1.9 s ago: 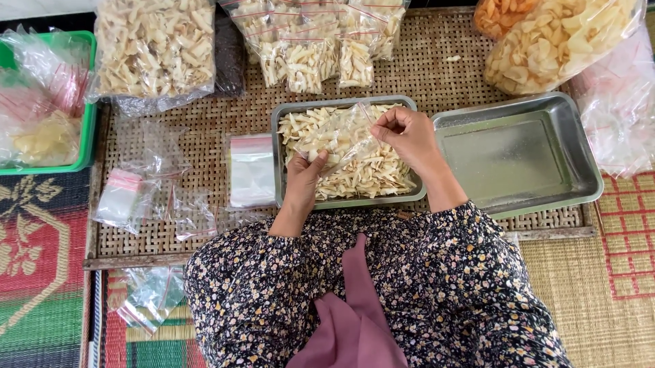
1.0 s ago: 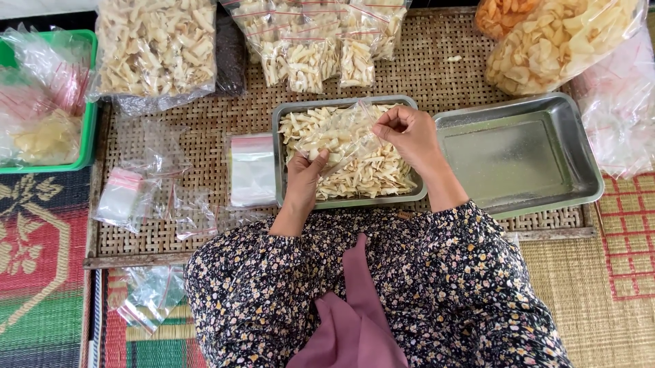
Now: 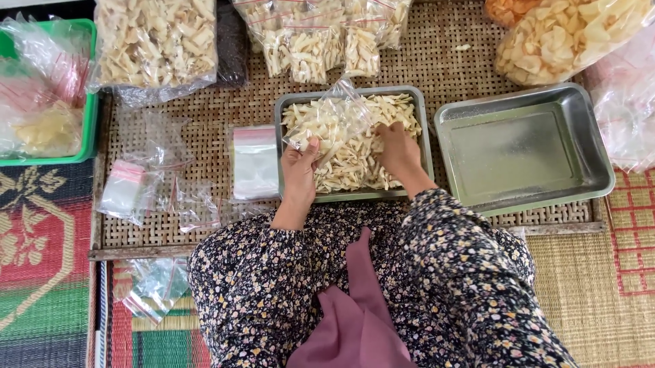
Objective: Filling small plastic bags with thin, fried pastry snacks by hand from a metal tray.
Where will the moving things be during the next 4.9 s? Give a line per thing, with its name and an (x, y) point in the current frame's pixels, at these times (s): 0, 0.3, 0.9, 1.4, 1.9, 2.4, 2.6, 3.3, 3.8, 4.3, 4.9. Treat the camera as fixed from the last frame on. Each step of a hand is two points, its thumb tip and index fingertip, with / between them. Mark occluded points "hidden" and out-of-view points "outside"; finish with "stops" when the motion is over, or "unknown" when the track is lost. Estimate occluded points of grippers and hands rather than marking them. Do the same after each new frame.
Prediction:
small clear zip bag of snacks: (327, 121) (329, 120) (326, 120) (326, 119) (328, 122) (330, 124) (331, 123) (346, 137) (328, 125) stops
pinch of fried pastry sticks: hidden hidden hidden hidden hidden (391, 136) (401, 106) (366, 124) hidden hidden hidden
left hand: (314, 139)/(314, 136) (316, 138)/(316, 136) (314, 138)/(311, 134) (309, 137)/(301, 127) (312, 138)/(305, 129) (311, 140)/(308, 134) (311, 140)/(309, 135) (336, 148)/(333, 140) (310, 138)/(310, 135) (301, 137)/(299, 135) (306, 137)/(301, 133)
right hand: (379, 160)/(377, 137) (377, 144)/(384, 127) (392, 126)/(392, 118) (380, 153)/(384, 137) (382, 152)/(384, 150) (393, 137)/(391, 136) (401, 108)/(405, 109) (362, 132)/(367, 128) (381, 112)/(375, 107) (374, 158)/(363, 146) (389, 127)/(387, 123)

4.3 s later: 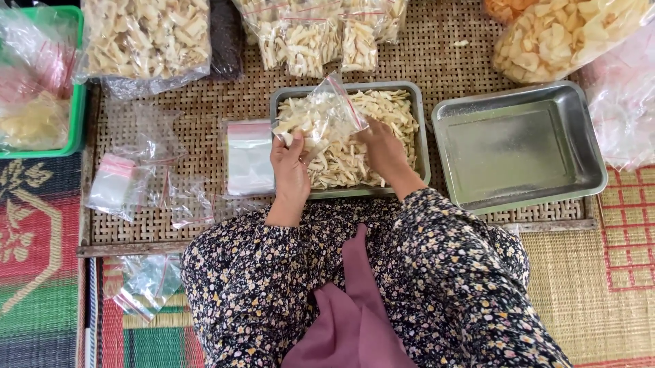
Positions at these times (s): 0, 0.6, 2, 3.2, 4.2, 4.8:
small clear zip bag of snacks: (321, 114) (324, 116) (337, 125) (342, 128) (323, 117) (320, 115)
left hand: (298, 132)/(295, 130) (303, 132)/(298, 128) (317, 136)/(318, 131) (333, 145)/(326, 132) (304, 132)/(298, 125) (302, 132)/(293, 125)
right hand: (371, 154)/(360, 142) (388, 122)/(385, 119) (371, 129)/(373, 125) (357, 125)/(363, 118) (389, 133)/(387, 122) (365, 147)/(355, 137)

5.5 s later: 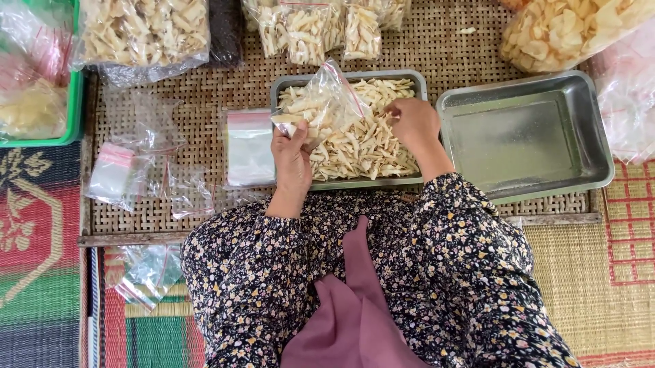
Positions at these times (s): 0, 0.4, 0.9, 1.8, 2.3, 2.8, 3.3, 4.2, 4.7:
small clear zip bag of snacks: (320, 104) (321, 104) (331, 109) (341, 116) (342, 117) (315, 105) (315, 103) stops
pinch of fried pastry sticks: (389, 116) (385, 108) (377, 96) (362, 116) hidden hidden hidden hidden hidden
pinch of fried pastry sticks: hidden hidden hidden hidden hidden hidden hidden (361, 125) (377, 102)
left hand: (302, 123)/(293, 115) (303, 122)/(294, 115) (313, 124)/(306, 121) (329, 131)/(318, 113) (338, 137)/(331, 119) (300, 124)/(290, 118) (301, 124)/(291, 118) stops
right hand: (388, 123)/(387, 114) (377, 137)/(375, 139) (385, 101)/(381, 95) (373, 117)/(369, 115) (362, 108)/(376, 95) (343, 171)/(335, 136) (366, 138)/(360, 130) (367, 131)/(362, 128) (381, 101)/(379, 97)

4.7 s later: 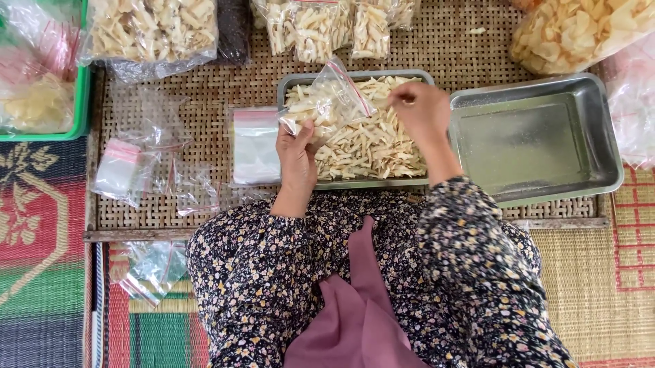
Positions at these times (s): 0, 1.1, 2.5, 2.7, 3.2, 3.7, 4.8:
small clear zip bag of snacks: (325, 100) (347, 110) (315, 99) (317, 99) stops
pinch of fried pastry sticks: (385, 102) (362, 112) hidden hidden hidden hidden hidden
left hand: (311, 122)/(300, 113) (339, 131)/(331, 123) (302, 115)/(295, 111) (302, 116)/(295, 114) (303, 119)/(296, 116) stops
right hand: (388, 102)/(387, 98) (359, 123)/(367, 116) (393, 125)/(396, 115) (377, 138)/(383, 117) (406, 120)/(412, 94) (379, 131)/(385, 117) (379, 113)/(379, 108)

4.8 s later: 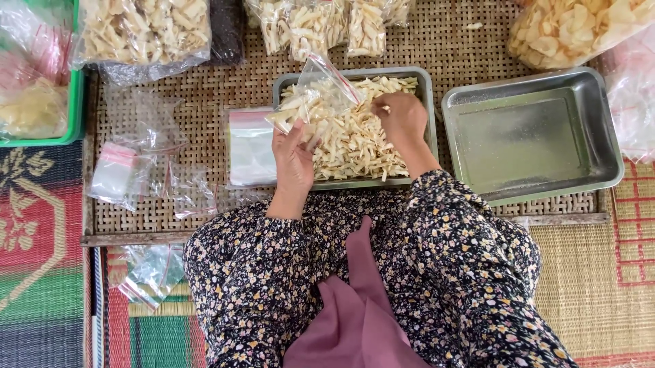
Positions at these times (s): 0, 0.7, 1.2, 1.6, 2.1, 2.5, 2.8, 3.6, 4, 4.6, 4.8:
small clear zip bag of snacks: (315, 97) (319, 99) (319, 98) (321, 99) (325, 100) (330, 106) (336, 108) (334, 108) (331, 105) (306, 94) (307, 96)
pinch of fried pastry sticks: hidden hidden hidden hidden (383, 132) (385, 84) (371, 95) (346, 106) hidden hidden hidden
left hand: (300, 119)/(292, 119) (303, 120)/(295, 113) (302, 120)/(294, 111) (304, 121)/(296, 110) (308, 120)/(300, 111) (318, 124)/(310, 123) (320, 122)/(314, 121) (337, 128)/(326, 116) (328, 121)/(316, 113) (298, 116)/(286, 114) (300, 116)/(287, 112)
right hand: (375, 111)/(375, 106) (379, 118)/(378, 111) (377, 131)/(383, 124) (381, 141)/(381, 134) (388, 134)/(384, 137) (394, 94)/(387, 77) (379, 106)/(375, 95) (355, 110)/(359, 102) (353, 99)/(346, 90) (343, 171)/(325, 136) (358, 143)/(344, 133)

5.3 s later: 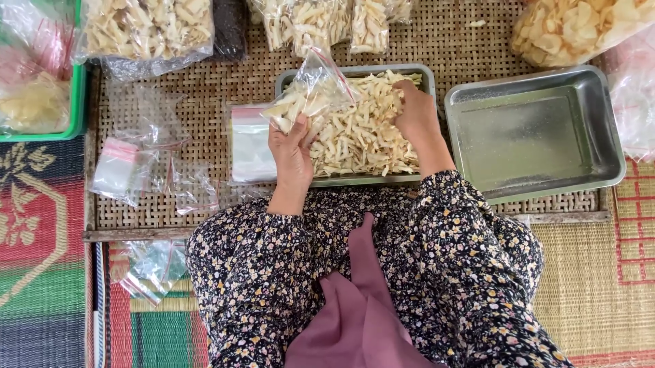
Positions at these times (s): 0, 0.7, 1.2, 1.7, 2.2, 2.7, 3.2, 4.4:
small clear zip bag of snacks: (311, 93) (319, 94) (326, 97) (339, 105) (312, 99) stops
pinch of fried pastry sticks: hidden (394, 98) (373, 81) (352, 104) hidden hidden hidden hidden
left hand: (304, 112)/(291, 109) (314, 114)/(297, 108) (322, 122)/(305, 105) (341, 124)/(328, 108) (304, 117)/(293, 118) (308, 114)/(297, 110) stops
right hand: (393, 123)/(395, 88) (399, 103)/(394, 96) (379, 83)/(384, 73) (347, 112)/(353, 101) (377, 142)/(383, 108) (390, 126)/(386, 112) (387, 108)/(387, 105) (392, 116)/(390, 114)

